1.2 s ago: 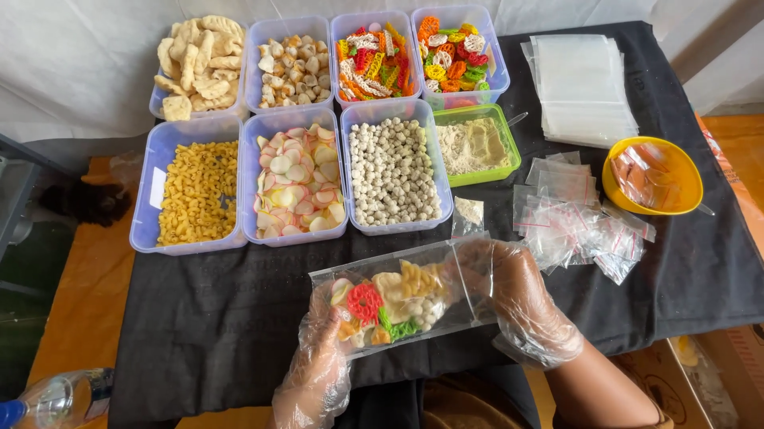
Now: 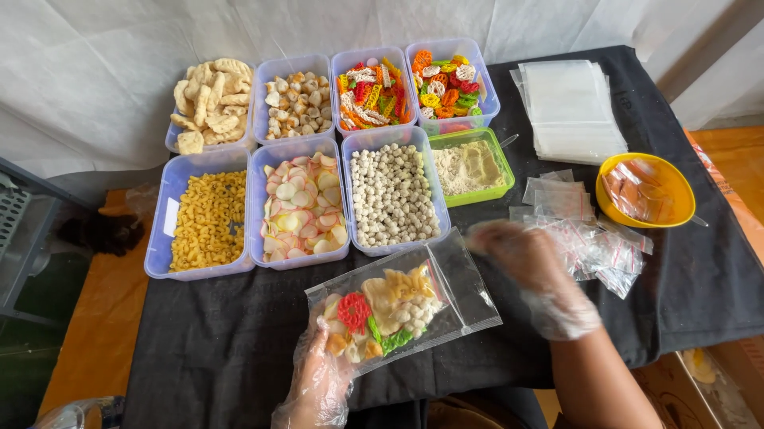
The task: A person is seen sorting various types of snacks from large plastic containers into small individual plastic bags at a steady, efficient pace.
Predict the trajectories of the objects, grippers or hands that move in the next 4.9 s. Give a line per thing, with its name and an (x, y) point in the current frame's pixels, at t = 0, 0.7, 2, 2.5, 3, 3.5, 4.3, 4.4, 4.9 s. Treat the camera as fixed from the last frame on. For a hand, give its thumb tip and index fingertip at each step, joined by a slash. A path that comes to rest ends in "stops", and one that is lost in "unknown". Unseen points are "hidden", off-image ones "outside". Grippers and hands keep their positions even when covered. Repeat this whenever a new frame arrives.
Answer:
clear zip bag of mixed snacks: (396, 307) (399, 318) (387, 305) (391, 306) (391, 308) (387, 321) (424, 303) (420, 306) (434, 317)
small sachet of white powder: (480, 238) (439, 337) (405, 316) (408, 315) (408, 317) (398, 338) hidden hidden hidden
small sachet of red-brown powder: hidden hidden hidden (658, 191) (491, 270) (422, 332) hidden hidden hidden
left hand: (324, 320)/(335, 298) (329, 325)/(341, 302) (319, 315)/(336, 295) (321, 315)/(337, 291) (318, 317)/(334, 293) (318, 323)/(333, 298) (386, 367)/(328, 281) (422, 357)/(385, 273) (429, 303)/(432, 301)
right hand: (475, 255)/(465, 235) (450, 326)/(435, 327) (632, 195)/(651, 190) (664, 237)/(673, 178) (504, 261)/(485, 259) (443, 342)/(416, 341) (456, 334)/(443, 346) (458, 329)/(448, 346) (437, 289)/(423, 283)

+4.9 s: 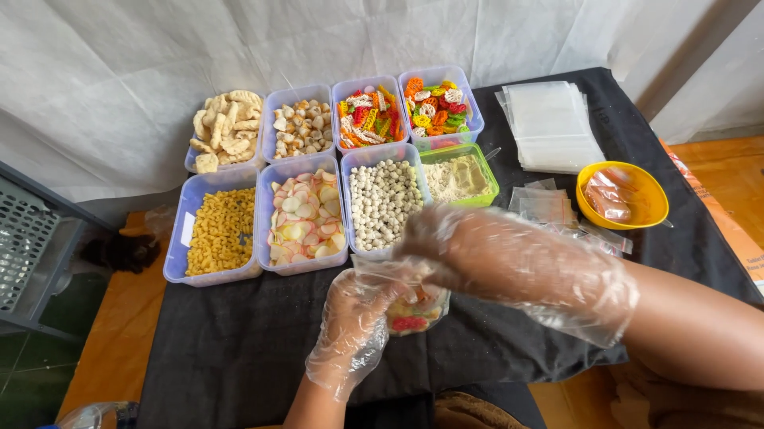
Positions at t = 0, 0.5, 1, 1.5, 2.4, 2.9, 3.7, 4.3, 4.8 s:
clear zip bag of mixed snacks: (412, 300) (411, 287) (413, 287) (410, 284) (403, 289) (397, 290) (399, 273) (424, 283) (432, 278)
small sachet of white powder: hidden hidden hidden hidden hidden hidden (421, 271) (446, 269) (450, 265)
small sachet of red-brown powder: hidden (411, 285) (413, 282) (414, 279) hidden hidden (399, 269) (420, 261) (428, 253)
left hand: (407, 287)/(410, 286) (394, 277)/(396, 260) (404, 280)/(405, 268) (384, 265)/(375, 252) (382, 258)/(387, 263) (368, 265)/(378, 266) (354, 238)/(360, 238) (410, 289)/(411, 275) (426, 311)/(413, 276)
right hand: (415, 276)/(403, 272) (446, 255)/(443, 254) (455, 252)/(458, 261) (431, 249)/(425, 250) (401, 265)/(394, 249) (388, 272)/(386, 261) (430, 277)/(427, 239) (438, 298)/(434, 254) (454, 297)/(441, 274)

